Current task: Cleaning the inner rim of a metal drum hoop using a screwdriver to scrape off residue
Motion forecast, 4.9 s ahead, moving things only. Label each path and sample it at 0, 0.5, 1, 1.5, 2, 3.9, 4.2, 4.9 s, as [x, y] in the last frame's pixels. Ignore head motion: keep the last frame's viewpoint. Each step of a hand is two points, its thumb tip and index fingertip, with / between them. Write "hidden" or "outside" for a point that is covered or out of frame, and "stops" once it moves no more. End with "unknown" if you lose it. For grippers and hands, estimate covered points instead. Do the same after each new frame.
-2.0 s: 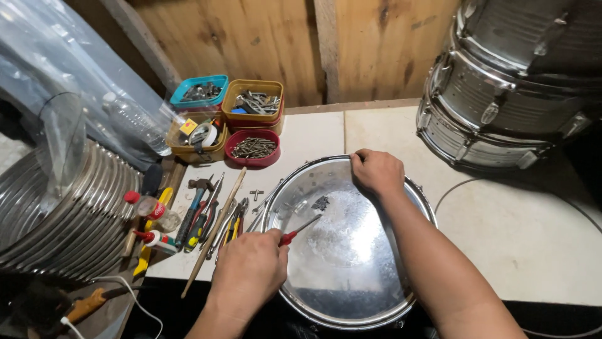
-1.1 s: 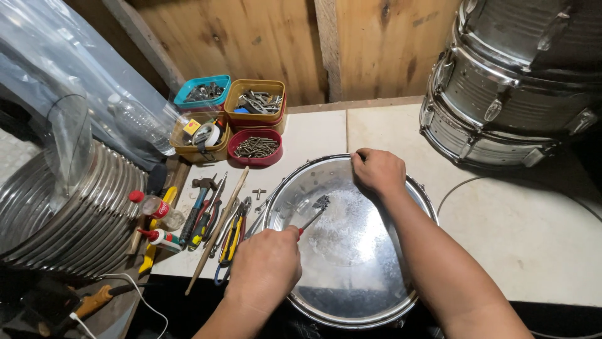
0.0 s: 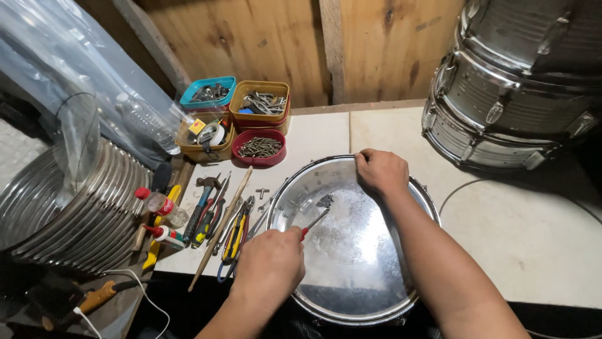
red-handled screwdriver: [307, 229] [311, 229] [277, 231] [275, 288] [256, 234] [240, 193] [286, 265] [335, 253]
chrome snare drum with clear head: [354, 240] [353, 239] [354, 239] [350, 237] [341, 245] [328, 227] stops
left hand: [296, 243]/[293, 245] [292, 256]/[302, 248] [268, 256]/[265, 247] [293, 307]/[288, 301] [268, 253]/[265, 256] [239, 222]/[239, 205] [277, 295]/[276, 262] [327, 288]/[329, 256]
right hand: [359, 155]/[360, 158] [359, 155]/[359, 156] [363, 156]/[360, 159] [393, 157]/[394, 159] [424, 207]/[429, 203] [415, 328]/[408, 322] [407, 170]/[411, 185] [368, 154]/[372, 156]

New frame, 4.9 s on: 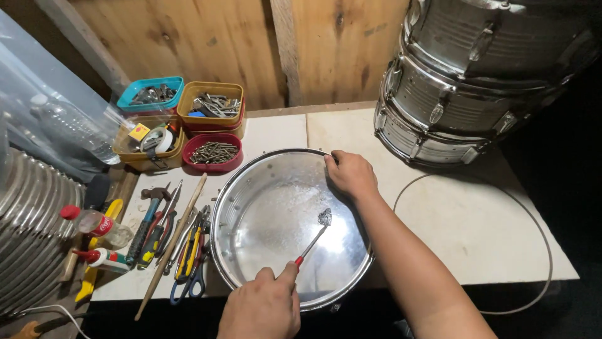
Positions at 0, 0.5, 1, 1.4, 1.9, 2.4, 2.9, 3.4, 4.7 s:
red-handled screwdriver: [300, 260] [299, 253] [300, 256] [305, 253] [303, 257] [307, 253] [289, 240] [299, 249] [293, 243]
left hand: [294, 298]/[294, 264] [288, 277]/[288, 263] [290, 287]/[292, 267] [299, 287]/[295, 268] [296, 293]/[294, 268] [299, 286]/[299, 263] [280, 269]/[277, 251] [290, 276]/[286, 265] [282, 268]/[281, 254]

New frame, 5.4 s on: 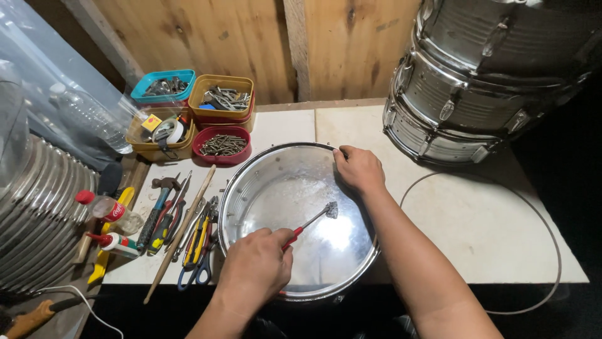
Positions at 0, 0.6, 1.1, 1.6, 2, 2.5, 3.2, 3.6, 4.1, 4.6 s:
red-handled screwdriver: [299, 231] [303, 229] [303, 233] [291, 246] [289, 248] [283, 241] [285, 251] [284, 262] [278, 258] [272, 242]
left hand: [289, 250]/[286, 245] [293, 251]/[293, 242] [290, 258]/[295, 241] [278, 274]/[282, 255] [277, 276]/[278, 259] [270, 271]/[271, 254] [268, 279]/[268, 269] [267, 288]/[266, 275] [264, 284]/[261, 271] [265, 273]/[264, 252]
right hand: [337, 151]/[338, 151] [336, 151]/[338, 150] [338, 150]/[339, 150] [338, 149]/[339, 150] [337, 150]/[339, 150] [345, 144]/[344, 144] [346, 194]/[343, 190] [351, 202]/[342, 193] [348, 212]/[349, 206] [324, 253]/[321, 251]

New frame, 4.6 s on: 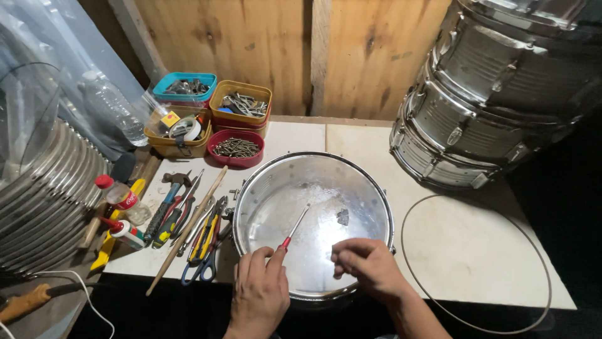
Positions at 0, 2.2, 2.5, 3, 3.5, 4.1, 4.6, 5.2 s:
red-handled screwdriver: [287, 241] [287, 251] [287, 249] [306, 244] [304, 242] [307, 235] [308, 239] [310, 228]
left hand: [282, 268]/[283, 248] [217, 330]/outside [279, 272]/[266, 253] [292, 267]/[302, 240] [290, 269]/[301, 246] [293, 256]/[303, 237] [297, 262]/[304, 242] [298, 252]/[307, 234]
right hand: [338, 255]/[334, 253] [387, 215]/[384, 207] [391, 201]/[389, 205] [363, 167]/[363, 168] [359, 162]/[354, 165] stops

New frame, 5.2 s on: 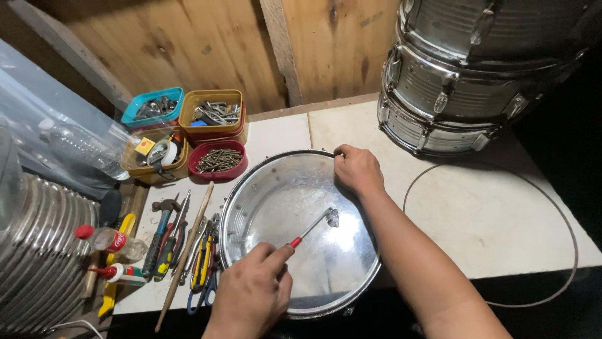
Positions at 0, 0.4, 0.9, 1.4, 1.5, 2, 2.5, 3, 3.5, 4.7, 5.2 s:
red-handled screwdriver: [296, 242] [294, 248] [294, 245] [288, 245] [285, 242] [290, 242] [296, 233] [300, 252] [304, 250] [310, 260] [317, 256]
left hand: [284, 275]/[291, 251] [282, 278]/[287, 257] [279, 273]/[287, 253] [271, 269]/[279, 253] [269, 267]/[278, 250] [275, 266]/[280, 249] [281, 256]/[288, 239] [289, 281]/[292, 260] [295, 277]/[296, 261] [301, 294]/[303, 271] [306, 286]/[312, 278]

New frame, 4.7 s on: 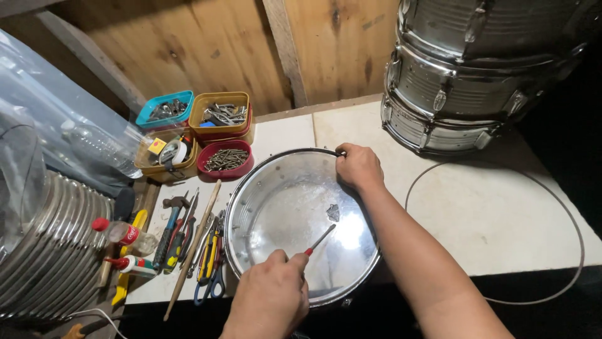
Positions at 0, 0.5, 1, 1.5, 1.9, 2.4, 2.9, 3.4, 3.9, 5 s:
red-handled screwdriver: [309, 250] [317, 247] [321, 248] [323, 253] [325, 250] [320, 248] [325, 248] [325, 244] [316, 252] [316, 252]
left hand: [300, 281]/[303, 261] [305, 273]/[311, 267] [313, 277]/[317, 267] [313, 284]/[316, 265] [315, 284]/[318, 268] [314, 276]/[314, 259] [314, 282]/[317, 270] [315, 275]/[318, 265] [310, 278]/[312, 259] [308, 278]/[308, 265]

